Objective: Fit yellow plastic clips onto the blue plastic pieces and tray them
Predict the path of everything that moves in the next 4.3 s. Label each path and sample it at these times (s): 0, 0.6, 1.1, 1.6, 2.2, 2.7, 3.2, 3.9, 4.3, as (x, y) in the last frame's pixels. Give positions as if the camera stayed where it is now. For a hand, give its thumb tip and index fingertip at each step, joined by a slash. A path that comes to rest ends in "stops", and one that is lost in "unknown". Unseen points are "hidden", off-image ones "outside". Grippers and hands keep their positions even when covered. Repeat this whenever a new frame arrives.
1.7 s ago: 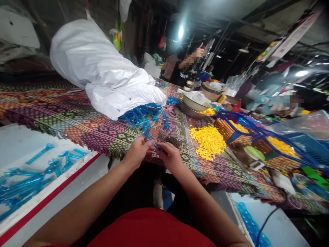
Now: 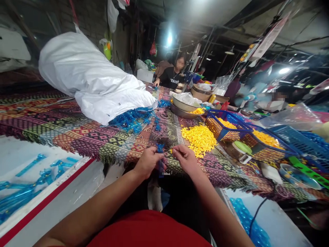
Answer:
translucent blue plastic piece: (160, 160) (161, 165) (158, 169) (149, 152) (148, 151) (149, 151) (148, 150) (148, 149) (152, 163)
small yellow plastic clip: (170, 151) (165, 156) hidden hidden hidden hidden hidden hidden hidden
left hand: (166, 155)/(163, 154) (165, 163)/(165, 160) (164, 162)/(164, 162) (152, 147)/(152, 152) (152, 146)/(151, 150) (152, 146)/(151, 150) (152, 146)/(151, 151) (152, 146)/(151, 150) (158, 151)/(157, 154)
right hand: (174, 150)/(172, 152) (170, 156)/(166, 156) (166, 160)/(159, 157) (191, 151)/(190, 153) (189, 154)/(189, 157) (174, 152)/(174, 153) (171, 151)/(171, 154) (171, 150)/(170, 152) (164, 154)/(163, 155)

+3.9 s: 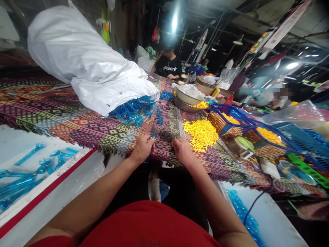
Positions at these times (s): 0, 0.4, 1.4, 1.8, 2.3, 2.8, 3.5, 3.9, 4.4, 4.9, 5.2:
translucent blue plastic piece: (151, 143) (156, 157) (159, 154) (162, 150) (163, 151) (164, 152) (165, 152) (165, 152) (164, 152) (164, 153) (163, 155)
small yellow plastic clip: hidden hidden (160, 147) (162, 150) stops
left hand: (155, 140)/(154, 144) (162, 144)/(161, 148) (162, 147)/(161, 152) (163, 151)/(162, 157) (163, 153)/(163, 156) (164, 154)/(162, 161) (167, 156)/(163, 162) (165, 157)/(164, 160) stops
right hand: (174, 144)/(172, 146) (168, 148)/(167, 149) (166, 154)/(166, 156) (169, 152)/(167, 152) (170, 152)/(167, 154) (169, 152)/(166, 153) (172, 154)/(167, 154) (171, 154)/(165, 152) (172, 154)/(167, 151) (172, 154)/(165, 152) (172, 154)/(166, 150)

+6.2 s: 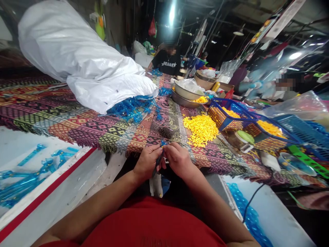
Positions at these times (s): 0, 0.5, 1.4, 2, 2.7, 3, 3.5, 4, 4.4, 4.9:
translucent blue plastic piece: (160, 155) (155, 153) (157, 161) (159, 156) (159, 160) (157, 165) (158, 163) (159, 164) (162, 157) (165, 156)
small yellow plastic clip: hidden hidden (161, 151) (162, 155) (162, 159) (162, 160) (163, 159) (164, 155) (164, 152) (167, 152)
left hand: (164, 149)/(166, 154) (157, 149)/(158, 154) (163, 152)/(163, 159) (163, 157)/(162, 159) (162, 163)/(162, 166) (162, 163)/(163, 166) (164, 162)/(163, 165) (166, 157)/(165, 163) (165, 154)/(165, 158) (167, 155)/(166, 160)
right hand: (167, 150)/(163, 151) (159, 151)/(155, 150) (168, 150)/(162, 148) (167, 155)/(163, 154) (168, 160)/(165, 163) (169, 159)/(164, 160) (168, 159)/(163, 160) (185, 145)/(185, 146) (178, 151)/(177, 153) (173, 154)/(174, 157)

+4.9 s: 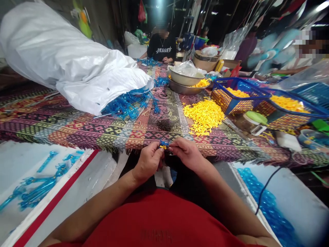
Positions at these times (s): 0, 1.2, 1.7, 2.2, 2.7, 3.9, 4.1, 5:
translucent blue plastic piece: (162, 151) (153, 153) (144, 150) (148, 152) (138, 146) (135, 146) (134, 146) (140, 159)
small yellow plastic clip: (163, 147) (155, 141) (145, 136) (150, 139) (138, 133) (136, 134) (135, 134) (143, 144)
left hand: (164, 149)/(163, 155) (156, 143)/(158, 148) (148, 136)/(148, 142) (153, 140)/(152, 144) (142, 133)/(142, 139) (139, 134)/(139, 140) (138, 135)/(138, 141) (145, 144)/(145, 150)
right hand: (171, 148)/(172, 151) (178, 136)/(179, 141) (208, 134)/(206, 135) (194, 133)/(192, 134) (184, 105)/(185, 106) (182, 105)/(179, 102) (183, 109)/(181, 109) (195, 121)/(194, 123)

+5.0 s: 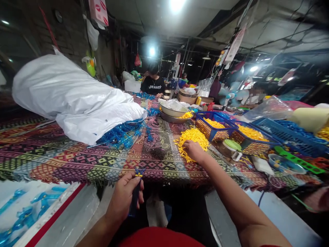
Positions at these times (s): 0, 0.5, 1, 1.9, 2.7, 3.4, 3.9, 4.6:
translucent blue plastic piece: (136, 193) (141, 192) (137, 192) (115, 182) (98, 173) (96, 163) (98, 162) (98, 161)
small yellow plastic clip: (139, 176) (143, 182) (138, 179) (116, 171) (98, 160) (93, 150) (96, 150) (97, 151)
translucent blue plastic piece: hidden hidden hidden (145, 135) (130, 149) (130, 159) stops
left hand: (141, 176)/(141, 182) (145, 184)/(146, 190) (140, 181)/(142, 187) (117, 171)/(121, 178) (99, 161)/(102, 165) (96, 150)/(98, 154) (98, 150)/(100, 153) (99, 151)/(100, 155)
right hand: (185, 149)/(185, 151) (184, 159)/(184, 160) (182, 160)/(182, 161) (149, 140)/(147, 138) (131, 151)/(129, 149) (129, 145)/(127, 143) (133, 140)/(132, 138) (128, 139)/(127, 137)

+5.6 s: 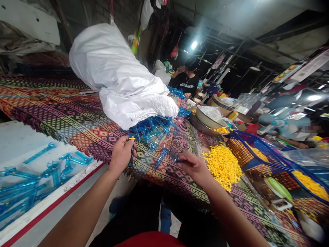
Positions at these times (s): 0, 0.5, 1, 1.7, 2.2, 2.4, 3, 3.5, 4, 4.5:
translucent blue plastic piece: (132, 150) (132, 149) (132, 150) (132, 163) (152, 194) (152, 193) (156, 192) (170, 197) (174, 201) (175, 206)
small yellow plastic clip: (132, 139) (133, 138) (132, 140) (132, 149) (155, 176) (155, 174) (159, 175) (171, 180) (176, 185) (176, 188)
translucent blue plastic piece: (175, 158) outside hidden hidden hidden hidden hidden hidden hidden hidden
translucent blue plastic piece: hidden hidden (154, 145) (181, 168) (176, 170) (177, 167) (175, 170) (184, 192) (184, 201) (184, 205)
left hand: (135, 141)/(134, 144) (136, 141)/(136, 144) (135, 141)/(134, 145) (136, 150)/(137, 154) (158, 177)/(156, 183) (159, 176)/(157, 182) (162, 177)/(161, 181) (175, 191)/(175, 178) (179, 197)/(177, 181) (180, 201)/(178, 185)
right hand: (178, 165)/(177, 163) outside (158, 144)/(157, 144) (182, 168)/(181, 169) (174, 175)/(176, 166) (181, 173)/(179, 161) (180, 174)/(177, 170) (184, 183)/(178, 175) (186, 192)/(181, 185) (188, 194)/(184, 187)

